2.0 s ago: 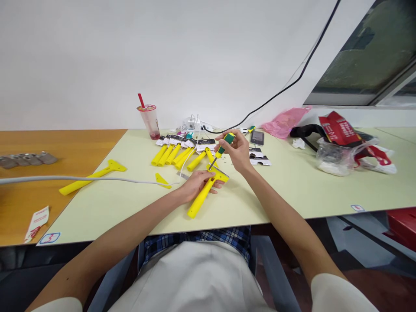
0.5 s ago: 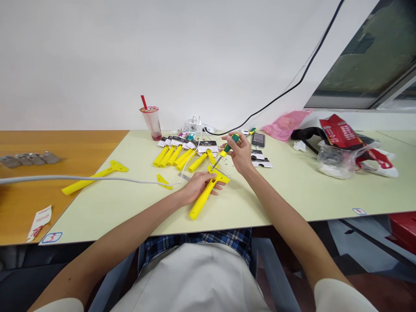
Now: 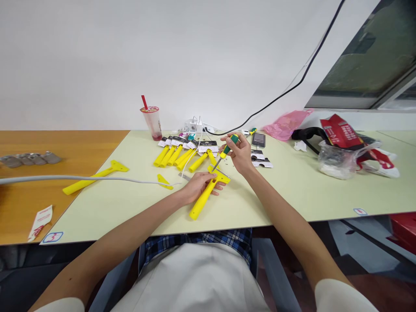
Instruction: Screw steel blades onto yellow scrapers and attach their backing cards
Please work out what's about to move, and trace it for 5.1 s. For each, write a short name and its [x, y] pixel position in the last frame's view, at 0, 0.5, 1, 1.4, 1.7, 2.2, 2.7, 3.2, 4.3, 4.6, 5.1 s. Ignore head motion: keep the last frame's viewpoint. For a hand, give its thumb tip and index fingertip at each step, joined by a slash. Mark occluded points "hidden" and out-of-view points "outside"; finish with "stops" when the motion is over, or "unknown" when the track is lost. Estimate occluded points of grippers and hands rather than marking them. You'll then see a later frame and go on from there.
green and yellow screwdriver: [225, 152] [225, 152] [223, 151] [215, 153] [226, 152] stops
right hand: [226, 139]/[229, 136] [225, 140]/[228, 137] [219, 145]/[220, 137] [207, 154]/[209, 142] [224, 144]/[228, 136] [226, 145]/[228, 137] [227, 140]/[229, 137] stops

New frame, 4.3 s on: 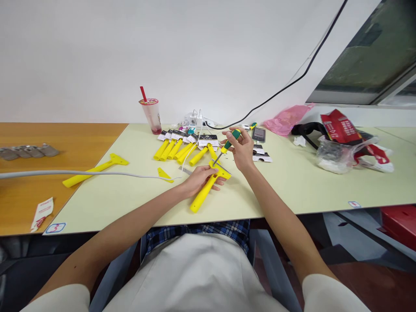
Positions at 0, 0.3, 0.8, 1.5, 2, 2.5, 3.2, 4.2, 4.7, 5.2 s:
yellow scraper with steel blade: [207, 187] [207, 187] [207, 186] [205, 185] [203, 184] [199, 178] [199, 177] [199, 178] [195, 173] [181, 161]
green and yellow screwdriver: [227, 146] [226, 147] [226, 146] [243, 139] [247, 141] [223, 163] [220, 164] [220, 163] [237, 153] [214, 159]
yellow scraper with backing card: [212, 150] [212, 150] [212, 150] [212, 150] [212, 150] [212, 150] [212, 150] [212, 150] [212, 150] [207, 140]
left hand: [218, 170]/[222, 172] [217, 169]/[222, 171] [215, 165]/[222, 170] [213, 164]/[221, 169] [209, 162]/[219, 167] [201, 156]/[207, 155] [201, 156]/[205, 156] [202, 156]/[206, 156] [196, 147]/[200, 150] [177, 139]/[179, 142]
right hand: [227, 133]/[230, 130] [227, 133]/[230, 131] [227, 133]/[230, 131] [251, 124]/[250, 128] [252, 125]/[251, 133] [204, 158]/[208, 159] [203, 161]/[209, 158] [204, 160]/[208, 159] [218, 144]/[228, 150] [200, 157]/[210, 162]

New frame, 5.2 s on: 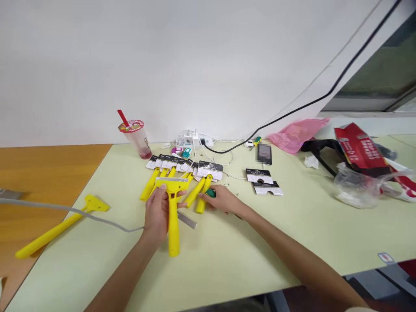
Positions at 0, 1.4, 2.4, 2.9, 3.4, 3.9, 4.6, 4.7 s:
yellow scraper with steel blade: [173, 212] [185, 215] [191, 228] [189, 229] [192, 227] [194, 227] [192, 230] [192, 230]
green and yellow screwdriver: [214, 196] [208, 187] [218, 177] [215, 171] [222, 177] [221, 200] stops
yellow scraper with backing card: [205, 188] [200, 178] [209, 181] stops
left hand: [168, 181]/[170, 182] [190, 187]/[187, 189] [199, 197]/[201, 201] [201, 199]/[202, 201] [199, 197]/[203, 200] [204, 202]/[204, 201] [204, 204]/[204, 207] [204, 204]/[204, 206]
right hand: [197, 195]/[209, 198] [200, 190]/[203, 190] [213, 179]/[216, 181] [211, 178]/[214, 177] [215, 180]/[220, 183] [210, 205]/[217, 206] [207, 212]/[210, 210] [208, 211]/[211, 210]

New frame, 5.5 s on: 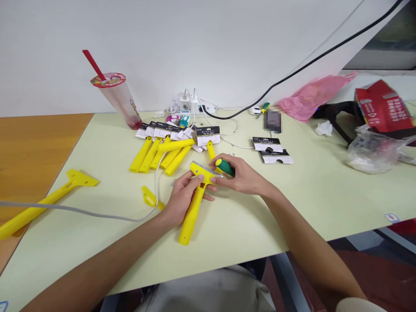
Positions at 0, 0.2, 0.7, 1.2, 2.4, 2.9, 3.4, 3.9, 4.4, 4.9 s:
yellow scraper with steel blade: [194, 204] [193, 204] [192, 206] [198, 205] [204, 181] [185, 188] [184, 197] stops
green and yellow screwdriver: [227, 168] [229, 168] [227, 169] [225, 167] [227, 164] [261, 152] [265, 128] [264, 128] [256, 133] [263, 129]
left hand: [207, 174]/[207, 175] [202, 169]/[204, 176] [202, 169]/[205, 177] [207, 174]/[207, 173] [197, 195]/[217, 180] [200, 175]/[191, 156] [196, 185]/[190, 169] [196, 186]/[190, 172] [198, 188]/[192, 173] [199, 183]/[195, 171]
right hand: [211, 179]/[211, 169] [212, 172]/[213, 171] [210, 177]/[213, 175] [212, 174]/[211, 172] [214, 173]/[211, 166] [247, 130]/[245, 138] [272, 116]/[267, 118] [263, 127]/[275, 120] [254, 132]/[263, 124] [269, 124]/[278, 119]

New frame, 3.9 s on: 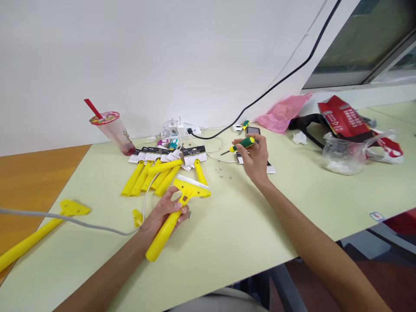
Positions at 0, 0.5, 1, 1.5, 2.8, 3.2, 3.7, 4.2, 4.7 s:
green and yellow screwdriver: [239, 146] [234, 150] [237, 147] [218, 164] [214, 168] [214, 171] [182, 170] [176, 166] [178, 167]
left hand: [182, 204]/[178, 191] [183, 205]/[179, 192] [186, 200]/[183, 189] [189, 203]/[190, 191] [188, 202]/[190, 192] [191, 203]/[190, 194] [188, 203]/[188, 191] [184, 201]/[183, 191] [185, 201]/[183, 190]
right hand: [237, 145]/[247, 138] [232, 149]/[240, 141] [240, 143]/[249, 137] [221, 160]/[228, 151] [215, 166]/[223, 155] [212, 174]/[221, 158] [177, 184]/[174, 166] [169, 176]/[167, 170] [169, 179]/[168, 168]

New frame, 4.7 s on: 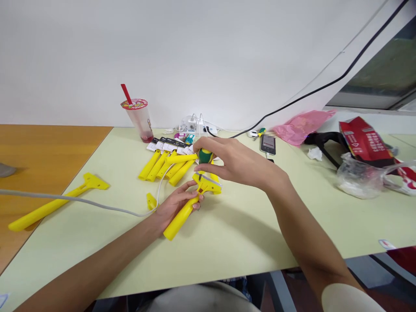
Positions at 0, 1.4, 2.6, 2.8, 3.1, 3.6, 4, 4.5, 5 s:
green and yellow screwdriver: [205, 159] [204, 159] [205, 158] [218, 142] [217, 158] [216, 164] [218, 161] stops
left hand: [200, 193]/[197, 183] [199, 192]/[195, 182] [198, 192]/[195, 182] [198, 192]/[195, 181] [197, 196]/[196, 181] [194, 198]/[195, 183] [189, 193]/[189, 176] stops
right hand: [196, 168]/[194, 158] [202, 169]/[190, 160] [199, 167]/[195, 158] [206, 148]/[204, 135] [203, 168]/[207, 167] [202, 181]/[208, 176] [202, 177]/[211, 172] [203, 179]/[210, 173] [206, 180]/[213, 174]

